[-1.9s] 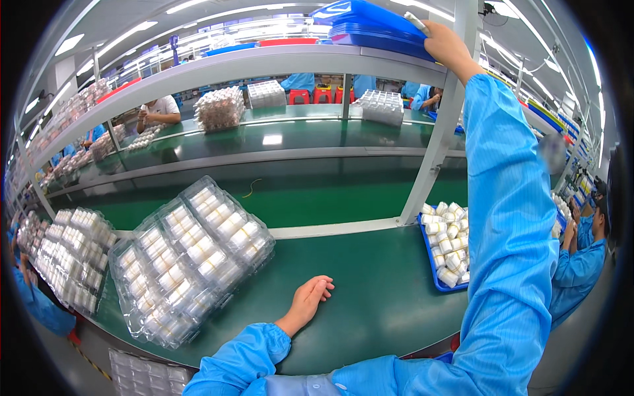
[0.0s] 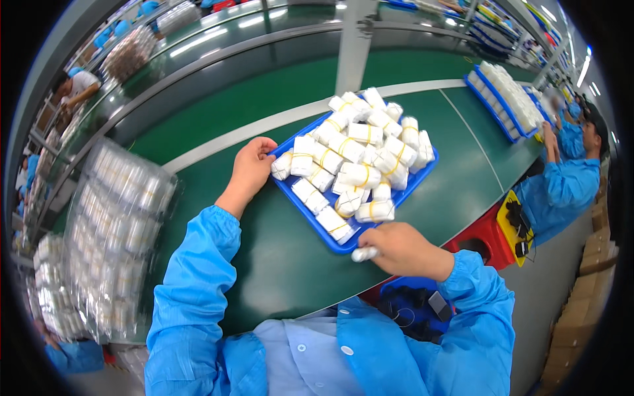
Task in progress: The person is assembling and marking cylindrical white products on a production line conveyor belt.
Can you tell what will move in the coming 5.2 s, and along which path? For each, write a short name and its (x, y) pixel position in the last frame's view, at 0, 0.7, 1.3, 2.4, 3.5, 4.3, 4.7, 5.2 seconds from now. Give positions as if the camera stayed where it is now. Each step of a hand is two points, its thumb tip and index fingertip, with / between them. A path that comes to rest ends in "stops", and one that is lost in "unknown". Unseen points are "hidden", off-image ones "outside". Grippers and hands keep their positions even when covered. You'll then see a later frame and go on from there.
blue tray of white bundles: (352, 173) (289, 178) (281, 182) stops
metal hand tool with taped handle: (367, 253) (260, 268) (277, 250) (249, 246) (240, 257) (241, 261) (242, 261) (251, 208)
white rubber-banded cylindrical bundle: (283, 165) (214, 164) (232, 263) (249, 271) (248, 271) (251, 272) (247, 272) (241, 262)
left hand: (273, 156)/(275, 146) (217, 174)/(206, 161) (235, 275)/(233, 251) (255, 281)/(245, 258) (257, 285)/(247, 261) (257, 285)/(245, 261) (256, 282)/(239, 260) (227, 271)/(231, 240)
right hand: (371, 252)/(365, 242) (267, 270)/(255, 264) (252, 257)/(260, 253) (216, 261)/(233, 264) (216, 269)/(232, 269) (217, 274)/(233, 272) (218, 269)/(233, 270) (226, 199)/(240, 212)

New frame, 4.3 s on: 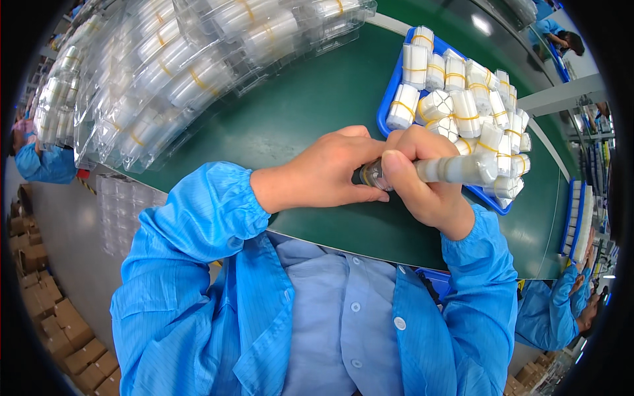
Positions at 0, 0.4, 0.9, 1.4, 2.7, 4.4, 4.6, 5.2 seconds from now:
metal hand tool with taped handle: (431, 170) (431, 170) (532, 152) (517, 149) (546, 168) (463, 172) (450, 186) (445, 166)
white rubber-banded cylindrical bundle: (371, 175) (368, 173) (375, 159) (366, 145) outside stops
white rubber-banded cylindrical bundle: (415, 65) (415, 65) (415, 65) (415, 65) (415, 65) (388, 177) (384, 179) (382, 177)
left hand: (379, 197)/(390, 164) (380, 194)/(388, 158) (373, 161)/(389, 130) (375, 145)/(375, 119) (417, 32)/(411, 5) (387, 193)/(398, 159) (386, 191)/(397, 164) (382, 196)/(400, 167)
right hand: (381, 159)/(399, 172) (389, 156)/(400, 170) (522, 120)/(508, 138) (502, 121)/(493, 137) (529, 138)/(519, 153) (415, 160)/(424, 179) (402, 174)/(419, 185) (391, 160)/(409, 176)

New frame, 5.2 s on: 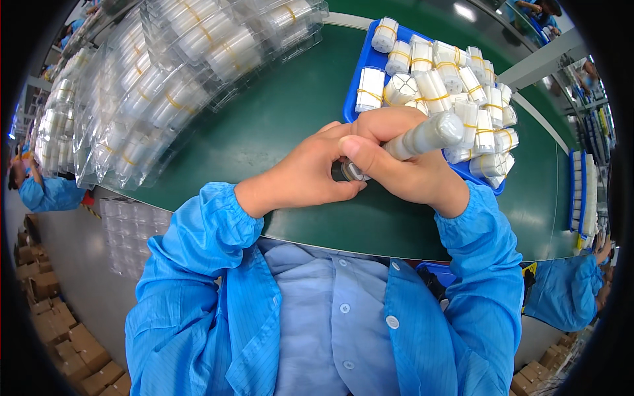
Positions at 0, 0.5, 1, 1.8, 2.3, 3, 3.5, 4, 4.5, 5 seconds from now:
metal hand tool with taped handle: (406, 146) (391, 151) (429, 126) (496, 122) (541, 123) (501, 109) (425, 161) (393, 173) (392, 173) (404, 144)
white rubber-banded cylindrical bundle: (352, 169) (348, 170) (356, 159) (334, 94) (307, 33) outside stops
white rubber-banded cylindrical bundle: (371, 90) (371, 90) (371, 90) (371, 90) (371, 90) (367, 91) (350, 179) (340, 184) (341, 184) (346, 177)
left hand: (358, 189)/(373, 157) (364, 191)/(373, 153) (365, 181)/(360, 145) (338, 105)/(333, 55) (354, 1)/outside (372, 109)/(361, 66) (350, 197)/(360, 158) (352, 197)/(358, 163) (353, 199)/(357, 165) (355, 196)/(355, 160)
right hand: (346, 147)/(372, 162) (337, 151)/(360, 160) (370, 115)/(384, 139) (447, 86)/(455, 131) (509, 72)/(504, 115) (461, 68)/(469, 109) (360, 153)/(382, 175) (329, 175)/(355, 181) (329, 173)/(347, 177) (349, 144)/(367, 164)

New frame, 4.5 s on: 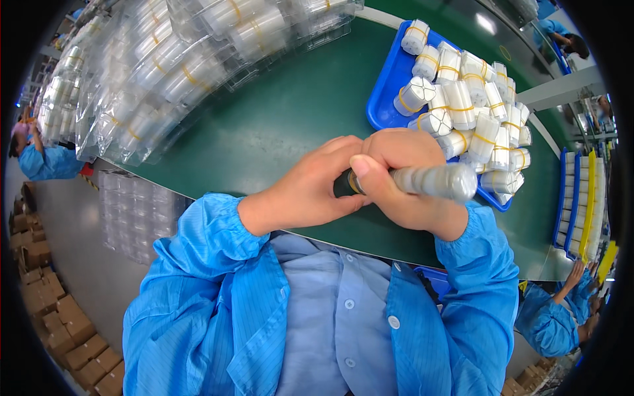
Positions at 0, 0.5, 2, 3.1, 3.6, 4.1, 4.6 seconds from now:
metal hand tool with taped handle: (416, 180) (432, 153) (532, 167) (453, 177) (418, 166) (404, 190) (512, 135)
white rubber-banded cylindrical bundle: (357, 182) (362, 175) outside outside stops
white rubber-banded cylindrical bundle: (414, 96) (414, 96) (414, 96) (364, 177) (361, 179) (357, 170) (353, 160)
left hand: (368, 199)/(377, 164) (369, 196)/(374, 159) outside (361, 198)/(370, 162) (366, 198)/(375, 163) (369, 196)/(365, 164) (351, 152)/(365, 132)
right hand: (353, 171)/(369, 178) (377, 144)/(391, 167) (504, 123)/(498, 162) (393, 155)/(409, 178) (359, 163)/(385, 177) (345, 173)/(370, 184) (493, 91)/(479, 128)

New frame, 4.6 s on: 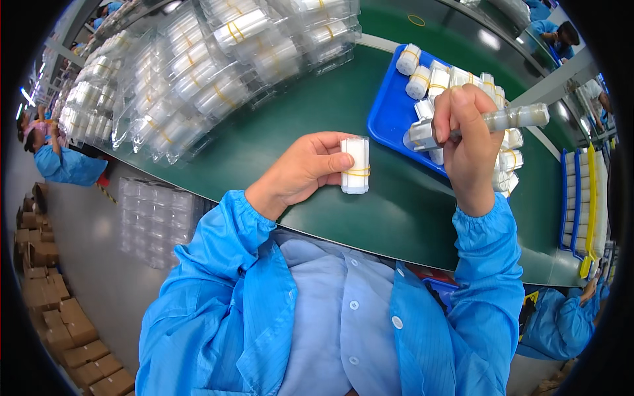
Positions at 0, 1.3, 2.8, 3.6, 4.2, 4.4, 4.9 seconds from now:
metal hand tool with taped handle: (480, 124) (511, 129) (437, 164) (511, 144) (506, 145) stops
white rubber-banded cylindrical bundle: (355, 165) (180, 67) stops
white rubber-banded cylindrical bundle: hidden (414, 137) (368, 183) (346, 170) (319, 157) (177, 77) (181, 39)
left hand: (352, 156)/(365, 142) (416, 160)/(413, 110) (368, 199)/(369, 159) (336, 160)/(363, 143) (296, 146)/(338, 121) (187, 99)/(171, 54) (170, 51)/(176, 24)
right hand: (458, 90)/(453, 124) (479, 94)/(478, 129) (380, 161)/(400, 170) (491, 105)/(487, 140) (482, 112)/(477, 141) (486, 118)/(485, 147) (481, 115)/(479, 148)

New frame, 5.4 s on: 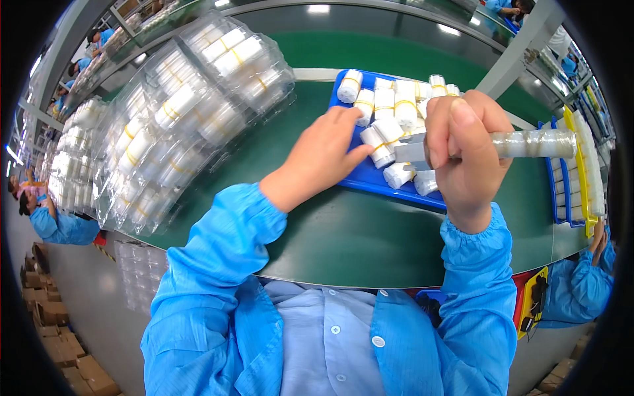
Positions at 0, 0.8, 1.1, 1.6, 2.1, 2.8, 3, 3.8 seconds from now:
metal hand tool with taped handle: (487, 147) (389, 177) (355, 192) (340, 195) (336, 189) (324, 200) (347, 175) (420, 143)
white rubber-banded cylindrical bundle: (390, 134) (320, 212) (317, 215) (312, 217) (311, 218) (312, 220) (316, 213) (300, 200)
left hand: (364, 148)/(361, 114) (328, 229)/(329, 201) (331, 232)/(333, 199) (326, 226)/(329, 202) (324, 227)/(331, 203) (328, 227)/(317, 200) (328, 228)/(320, 194) (298, 198)/(305, 174)
right hand: (454, 106)/(458, 148) (335, 167)/(352, 193) (307, 188)/(328, 206) (295, 205)/(321, 209) (291, 199)/(318, 206) (284, 202)/(310, 210) (307, 177)/(326, 194) (386, 112)/(402, 148)

